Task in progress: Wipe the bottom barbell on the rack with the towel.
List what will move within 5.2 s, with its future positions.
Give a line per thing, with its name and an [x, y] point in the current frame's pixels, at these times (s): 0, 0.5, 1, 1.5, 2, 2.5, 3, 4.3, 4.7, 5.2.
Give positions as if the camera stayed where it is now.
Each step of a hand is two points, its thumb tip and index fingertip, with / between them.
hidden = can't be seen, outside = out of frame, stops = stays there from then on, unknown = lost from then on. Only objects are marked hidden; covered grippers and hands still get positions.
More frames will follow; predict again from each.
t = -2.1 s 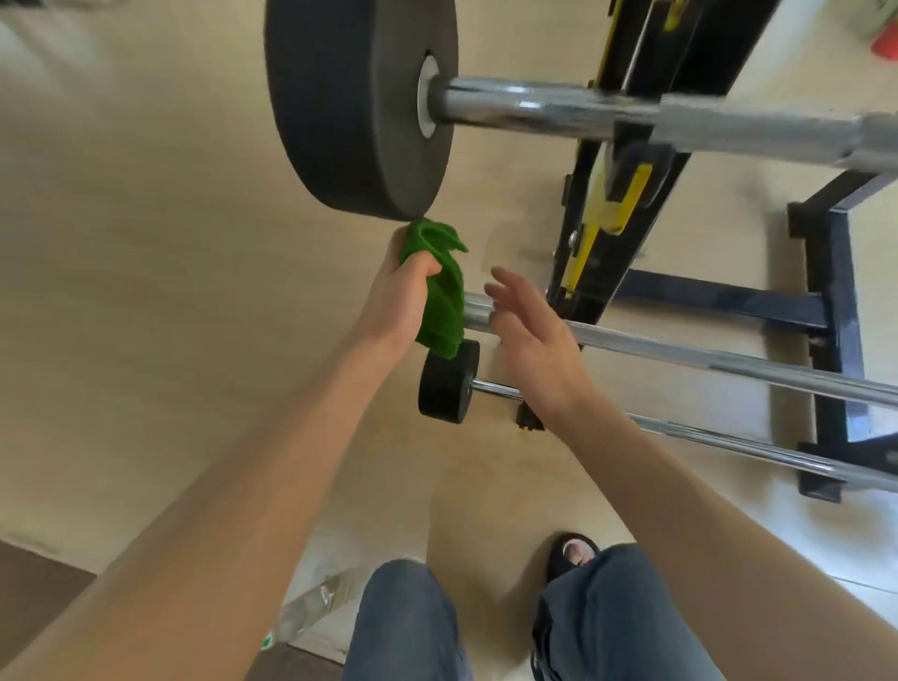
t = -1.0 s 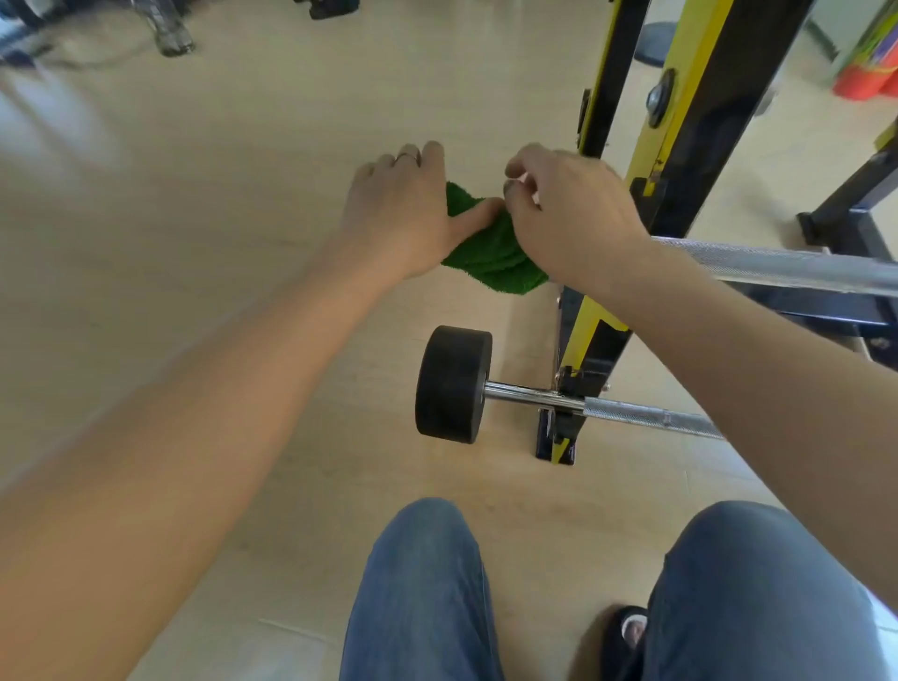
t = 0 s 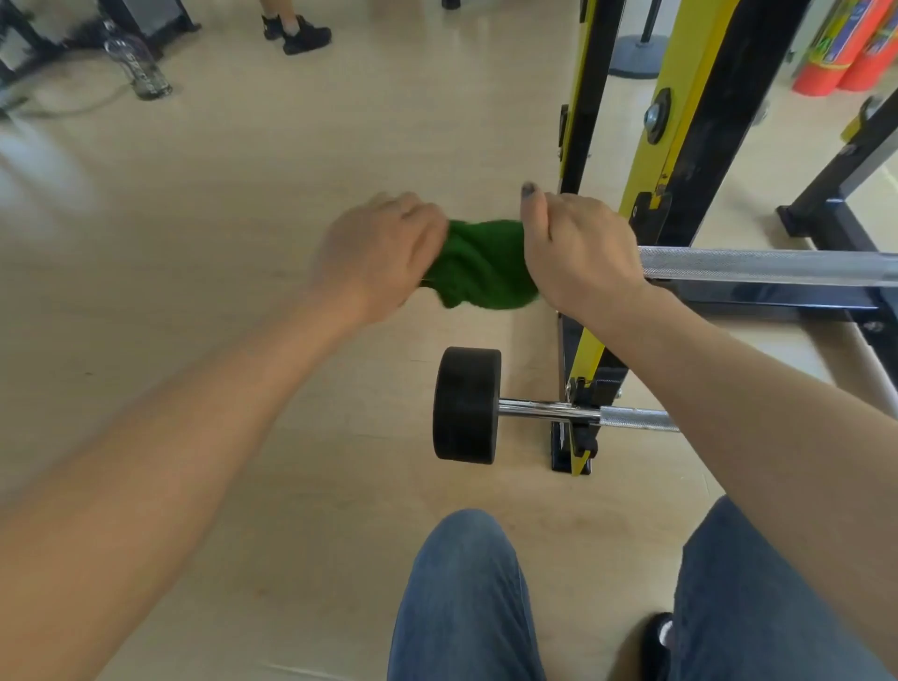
green towel: [480, 264] [488, 265] [459, 241] [512, 295] [478, 291] [509, 261] [492, 270] [647, 239] [633, 239] [610, 258]
left hand: [440, 220]/[434, 226] [489, 275]/[499, 227] [533, 264]/[538, 254] [535, 270]/[529, 209] [498, 290]/[499, 287] [520, 249]/[515, 204] [488, 272]/[486, 219] [631, 261]/[618, 184] [627, 242]/[624, 195] [632, 265]/[641, 172]
right hand: [532, 182]/[533, 240] [548, 174]/[522, 218] [558, 168]/[523, 215] [546, 172]/[529, 221] [546, 168]/[538, 222] [544, 167]/[538, 226] [551, 160]/[536, 233] [774, 127]/[686, 167] [704, 163]/[665, 180] [637, 201]/[641, 227]

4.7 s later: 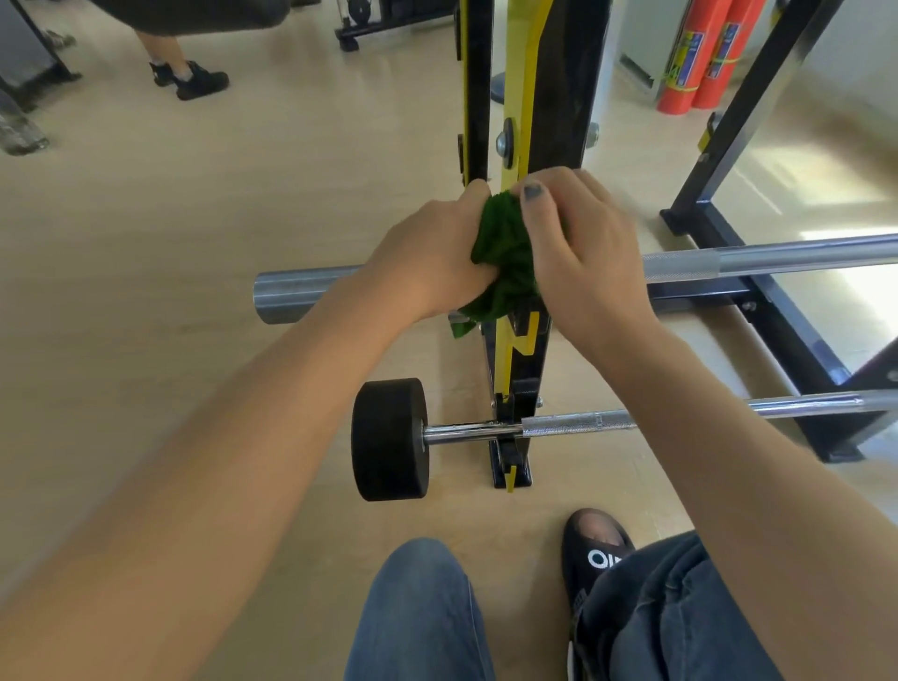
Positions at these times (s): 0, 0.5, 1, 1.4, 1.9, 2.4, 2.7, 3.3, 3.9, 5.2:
green towel: [502, 260] [486, 280] [494, 308] [501, 286] [631, 245] [561, 269] [576, 258] [547, 261] [552, 266] [685, 271]
left hand: [501, 263]/[491, 219] [507, 284]/[502, 196] [487, 261]/[480, 250] [471, 243]/[476, 247] [470, 239]/[469, 250] [466, 239]/[467, 251] [466, 240]/[463, 258] [463, 239]/[460, 253] [462, 239]/[460, 256] [541, 243]/[521, 254]
right hand: [542, 185]/[517, 203] [496, 224]/[508, 248] [486, 258]/[471, 259] [517, 243]/[533, 291] [689, 152]/[652, 214] [578, 241]/[596, 247] [607, 220]/[609, 250] [578, 229]/[581, 254] [568, 194]/[578, 238] [726, 317]/[716, 245]

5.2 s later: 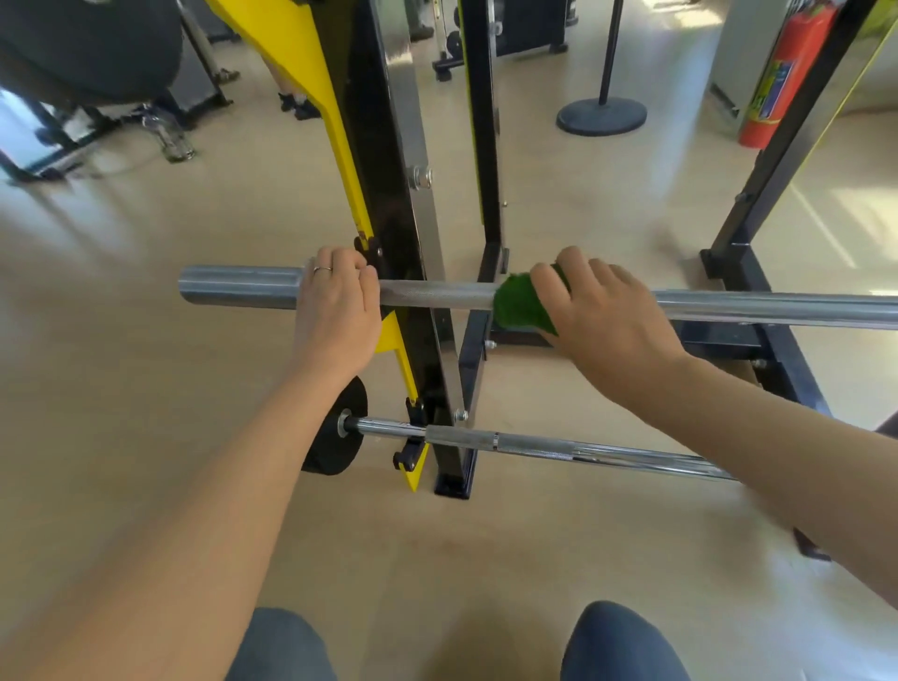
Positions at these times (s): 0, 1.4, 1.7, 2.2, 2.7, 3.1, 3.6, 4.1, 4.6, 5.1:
green towel: [522, 303] [466, 305] [639, 302] [543, 317] [482, 271] [594, 289] [609, 327] [579, 283] [739, 305] [779, 320]
left hand: [368, 263]/[366, 271] [438, 249]/[439, 263] [470, 278]/[460, 285] [466, 268]/[461, 290] [464, 280]/[457, 291] [460, 281]/[449, 286] [462, 278]/[451, 290] [527, 238]/[520, 245] [706, 250]/[723, 222] [780, 349]/[771, 266]
right hand: [568, 353]/[545, 282] [461, 318]/[466, 275] [623, 282]/[659, 280] [495, 270]/[507, 298] [491, 270]/[503, 280] [619, 258]/[640, 275] [574, 250]/[597, 284] [592, 264]/[615, 269] [856, 235]/[794, 228] [872, 244]/[817, 263]

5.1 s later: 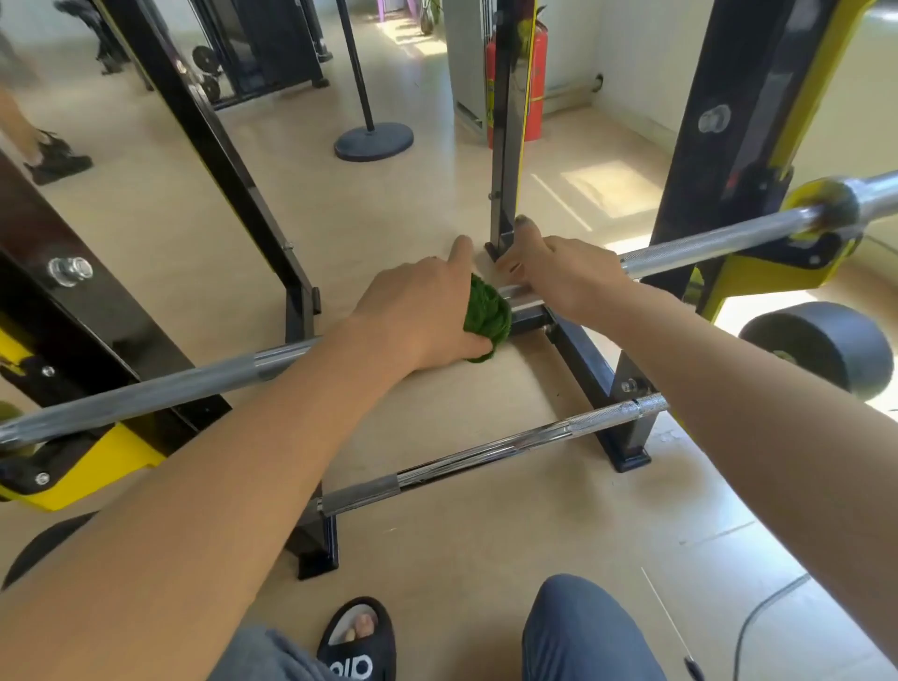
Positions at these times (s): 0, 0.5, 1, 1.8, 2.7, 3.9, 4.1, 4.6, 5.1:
green towel: [485, 316] [606, 282] [524, 301] [651, 276] [680, 263] [747, 248] [730, 254] [750, 249] [869, 192]
left hand: [494, 340]/[464, 271] [584, 292]/[578, 250] [518, 300]/[502, 278] [647, 263]/[636, 248] [696, 275]/[658, 242] [738, 250]/[742, 212] [696, 268]/[716, 229] [714, 275]/[753, 230] [849, 200]/[861, 158]
right hand: [522, 236]/[505, 257] [614, 237]/[616, 223] [599, 248]/[596, 238] [670, 146]/[612, 176] [889, 156]/[856, 134] [881, 161]/[852, 131] outside/[862, 125] outside/[884, 133] outside

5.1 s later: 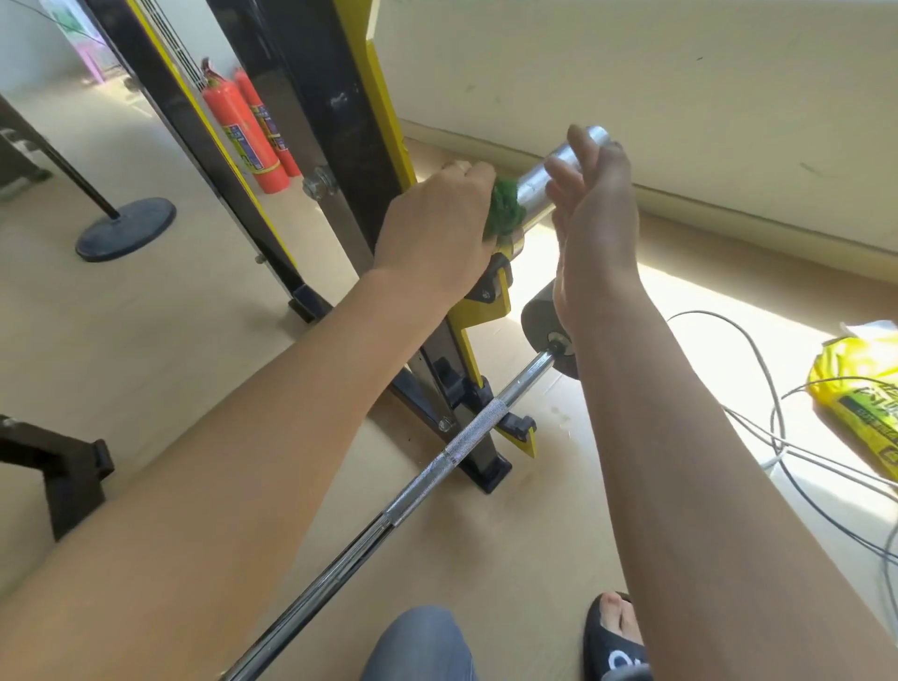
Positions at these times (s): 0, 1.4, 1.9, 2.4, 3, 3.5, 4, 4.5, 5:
green towel: [502, 208] [525, 150] [544, 148] [563, 146] [511, 185] [504, 163] [522, 156] [606, 157] [564, 216]
left hand: [490, 221]/[480, 178] [522, 162]/[495, 180] unknown
right hand: [599, 153]/[565, 133] [555, 183]/[495, 215] unknown

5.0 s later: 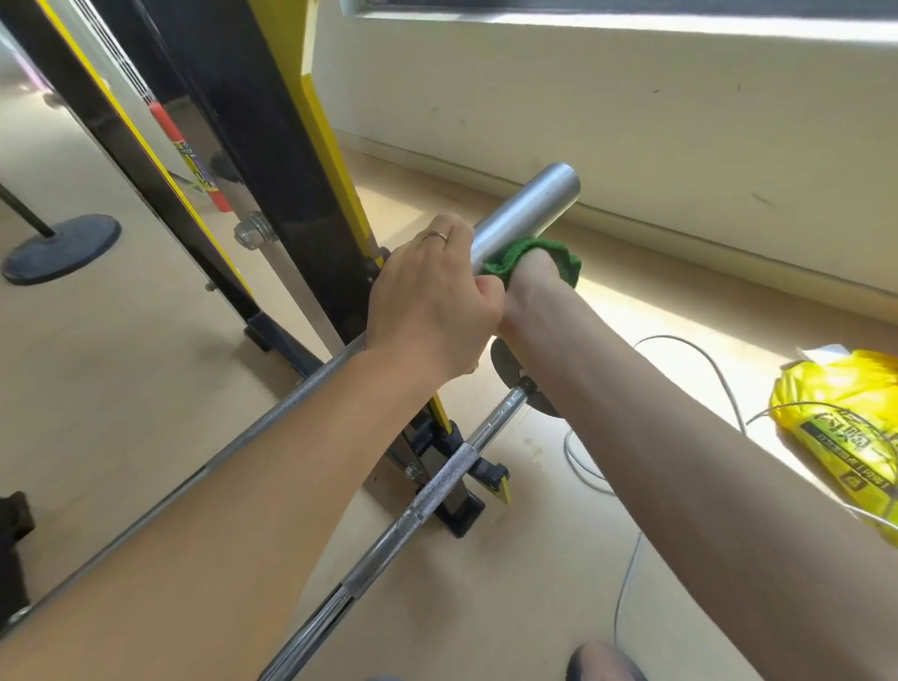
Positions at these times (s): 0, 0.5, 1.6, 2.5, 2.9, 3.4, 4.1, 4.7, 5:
green towel: [533, 257] [524, 178] [548, 319] [485, 426] [475, 426] [471, 428] [469, 480] [450, 465] [441, 478]
left hand: [471, 268]/[462, 248] [473, 267]/[466, 249] [474, 260]/[472, 228] [424, 511]/[400, 519] [428, 507]/[403, 518] [426, 506]/[402, 516] [391, 558]/[358, 548] [383, 561]/[356, 568] [380, 566]/[356, 569]
right hand: [509, 256]/[498, 245] [523, 202]/[544, 187] [556, 333]/[547, 349] [500, 412]/[488, 395] [486, 436]/[474, 416] [463, 453]/[468, 453] [424, 554]/[416, 558] [426, 482]/[432, 465] [393, 506]/[391, 509]

